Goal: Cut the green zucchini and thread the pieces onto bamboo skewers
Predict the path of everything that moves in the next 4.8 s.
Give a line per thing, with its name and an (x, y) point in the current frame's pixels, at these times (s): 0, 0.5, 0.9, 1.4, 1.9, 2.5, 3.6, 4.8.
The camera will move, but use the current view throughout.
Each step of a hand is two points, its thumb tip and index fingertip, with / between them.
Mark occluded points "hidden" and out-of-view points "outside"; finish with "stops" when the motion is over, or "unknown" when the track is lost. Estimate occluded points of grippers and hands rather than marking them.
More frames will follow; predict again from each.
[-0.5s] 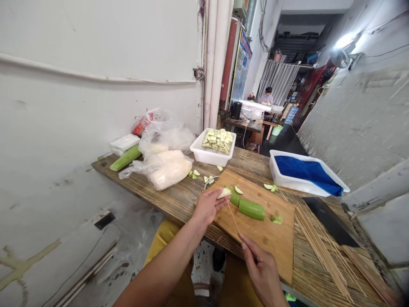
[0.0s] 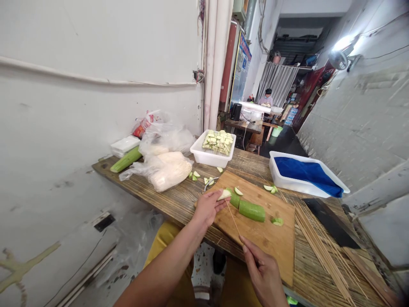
bamboo skewer: (235, 223) (236, 223) (236, 224) (239, 223) (242, 225) (243, 227) (297, 260) (284, 258)
half-moon zucchini slice: (224, 194) (226, 195) (228, 196) (235, 198) (239, 198) (242, 203) (297, 248) (284, 246)
left hand: (223, 190)/(225, 192) (225, 190)/(227, 192) (228, 192)/(229, 194) (235, 192)/(235, 194) (237, 194)/(238, 195) (240, 198)/(242, 199) (267, 222)/(266, 203) (264, 206)/(263, 192)
right hand: (244, 249)/(237, 238) (246, 249)/(239, 238) (242, 246)/(235, 236) (243, 235)/(233, 229) (244, 235)/(236, 229) (244, 230)/(234, 229) (299, 259)/(287, 257) (287, 258)/(274, 258)

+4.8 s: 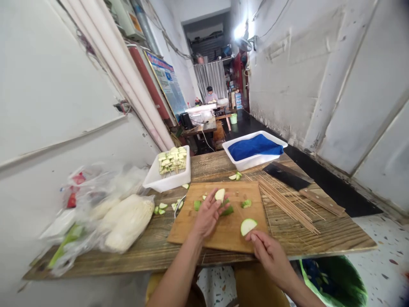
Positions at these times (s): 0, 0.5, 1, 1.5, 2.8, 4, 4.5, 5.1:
bamboo skewer: (252, 236) (211, 235) (209, 240) (213, 239) (211, 235) (257, 214) (256, 215) (253, 216)
half-moon zucchini slice: (249, 226) (215, 241) (213, 245) (217, 245) (214, 240) (258, 217) (257, 218) (254, 219)
half-moon zucchini slice: (220, 195) (195, 212) (193, 212) (197, 213) (201, 212) (253, 207) (251, 209) (249, 209)
left hand: (222, 201)/(219, 188) (192, 210)/(195, 208) (191, 211)/(193, 208) (194, 211)/(197, 209) (200, 208)/(201, 208) (235, 211)/(233, 200) (206, 214)/(206, 197) (217, 216)/(217, 203)
right hand: (252, 236)/(246, 241) (218, 249)/(217, 259) (216, 254)/(215, 263) (219, 253)/(218, 262) (215, 246)/(212, 255) (260, 225)/(257, 231) (257, 226)/(255, 229) (255, 228)/(253, 232)

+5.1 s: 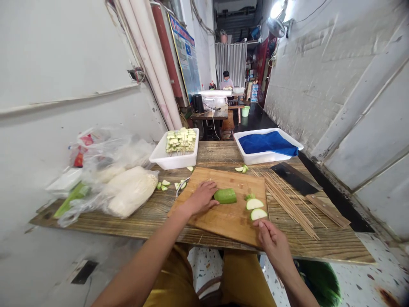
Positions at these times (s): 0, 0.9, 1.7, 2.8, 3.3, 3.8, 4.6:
bamboo skewer: (258, 211) (256, 211) (224, 224) (219, 227) (219, 227) (220, 220) (259, 210)
half-moon zucchini slice: (258, 214) (256, 214) (225, 228) (221, 231) (221, 231) (221, 223) (260, 212)
half-moon zucchini slice: (254, 204) (252, 204) (219, 218) (214, 221) (215, 220) (216, 213) (256, 201)
half-moon zucchini slice: hidden hidden (202, 191) (204, 197) (206, 200) (213, 202) (253, 193)
left hand: (219, 203)/(220, 191) (220, 204)/(224, 191) (200, 191)/(202, 190) (202, 194)/(202, 196) (205, 198)/(205, 199) (213, 200)/(214, 202) (195, 193)/(195, 188)
right hand: (259, 222)/(254, 226) (258, 223)/(254, 226) (230, 237)/(225, 243) (224, 239)/(219, 246) (223, 238)/(219, 248) (223, 231)/(219, 239) (260, 221)/(255, 222)

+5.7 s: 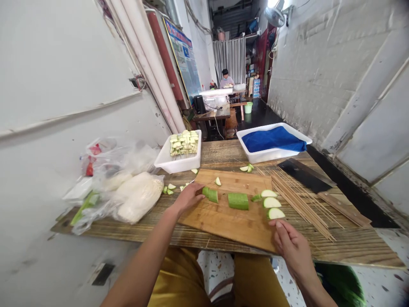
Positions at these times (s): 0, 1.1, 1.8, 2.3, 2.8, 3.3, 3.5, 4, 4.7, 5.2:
bamboo skewer: (275, 211) (294, 216) (289, 215) (238, 227) (222, 231) (221, 233) (221, 234) (222, 235) (227, 233) (230, 222)
half-moon zucchini slice: (276, 214) (296, 220) (291, 218) (239, 230) (222, 236) (221, 238) (221, 237) (221, 239) (227, 236) (230, 226)
half-moon zucchini slice: (272, 203) (292, 208) (287, 206) (232, 219) (213, 226) (212, 228) (212, 227) (214, 228) (219, 226) (223, 216)
half-moon zucchini slice: (268, 194) (290, 199) (285, 197) (226, 210) (207, 217) (206, 219) (206, 218) (208, 219) (214, 216) (218, 207)
small zucchini slice: (218, 182) (219, 182) (217, 175) (208, 187) (203, 197) (204, 198) (205, 199) (207, 200) (215, 201) (216, 199)
left hand: (204, 196)/(208, 188) (221, 180)/(221, 173) (215, 177)/(219, 174) (211, 191)/(210, 183) (204, 195)/(206, 191) (204, 196)/(205, 194) (206, 197)/(207, 195) (208, 196)/(207, 197) (217, 198)/(216, 198) (211, 195)/(214, 196)
right hand: (277, 223)/(270, 222) (295, 228)/(287, 227) (289, 226)/(283, 228) (244, 241)/(240, 244) (230, 245)/(227, 249) (228, 246)/(226, 251) (229, 246)/(226, 251) (229, 248)/(226, 253) (233, 246)/(229, 250) (236, 235)/(231, 237)

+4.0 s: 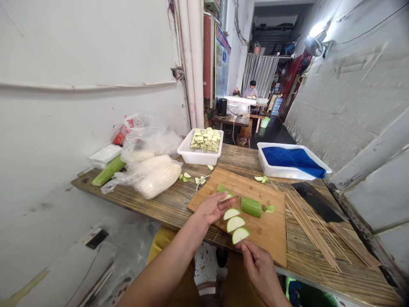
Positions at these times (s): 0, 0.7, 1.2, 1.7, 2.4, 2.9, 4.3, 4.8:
bamboo skewer: (239, 232) (244, 231) (248, 223) (238, 218) (224, 209) (243, 181) stops
half-moon zucchini slice: (240, 235) (244, 234) (248, 225) (237, 221) (220, 201) (237, 177) (234, 177) (234, 177)
half-moon zucchini slice: (235, 223) (239, 222) (244, 214) (233, 211) (215, 193) (233, 173) (229, 175) (229, 175)
half-moon zucchini slice: (231, 213) (236, 212) (240, 205) (230, 202) (211, 186) (229, 170) (225, 172) (225, 172)
small zucchini slice: (228, 197) (236, 200) (238, 198) (227, 195) (208, 181) (225, 168) (221, 171) (221, 171)
short sliced zucchini section: (222, 189) (222, 189) (222, 189) (222, 189) (222, 189) (222, 189) (229, 195) (229, 195)
bamboo skewer: hidden hidden hidden hidden hidden hidden (307, 218) (314, 207)
left hand: (228, 194)/(227, 194) (236, 198)/(235, 198) (232, 193)/(234, 195) (225, 201)/(231, 203) (206, 188)/(209, 186) (213, 197)/(213, 191) (232, 200)/(237, 192) (229, 201)/(238, 191)
right hand: (242, 246)/(236, 251) (247, 246)/(239, 249) (251, 237)/(243, 238) (241, 228)/(235, 237) (233, 227)/(229, 226) (249, 186)/(249, 192) (320, 234)/(322, 242) (327, 230)/(327, 233)

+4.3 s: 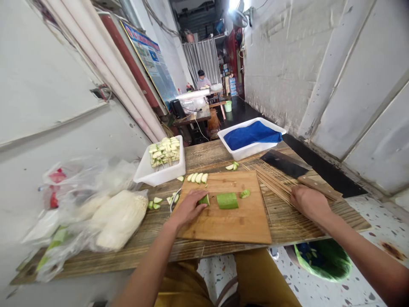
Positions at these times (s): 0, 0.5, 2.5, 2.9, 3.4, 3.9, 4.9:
thick zucchini wedge: hidden hidden (194, 218) (189, 230) (191, 224) (197, 218) (205, 207)
black cleaver: (284, 165) (284, 165) (282, 164) (298, 159) (234, 220) (231, 212) (222, 222)
bamboo skewer: (280, 183) (280, 171) hidden hidden hidden hidden hidden
left hand: (207, 204)/(210, 192) (205, 205)/(210, 191) (200, 212)/(201, 202) (203, 223)/(202, 219) (193, 227)/(200, 216) (198, 226)/(207, 220) (200, 229)/(207, 224)
right hand: (294, 193)/(297, 198) (296, 188)/(297, 190) (302, 180)/(302, 171) (314, 187)/(315, 177) (262, 237)/(261, 244) (258, 228)/(257, 233) (256, 247)/(253, 246)

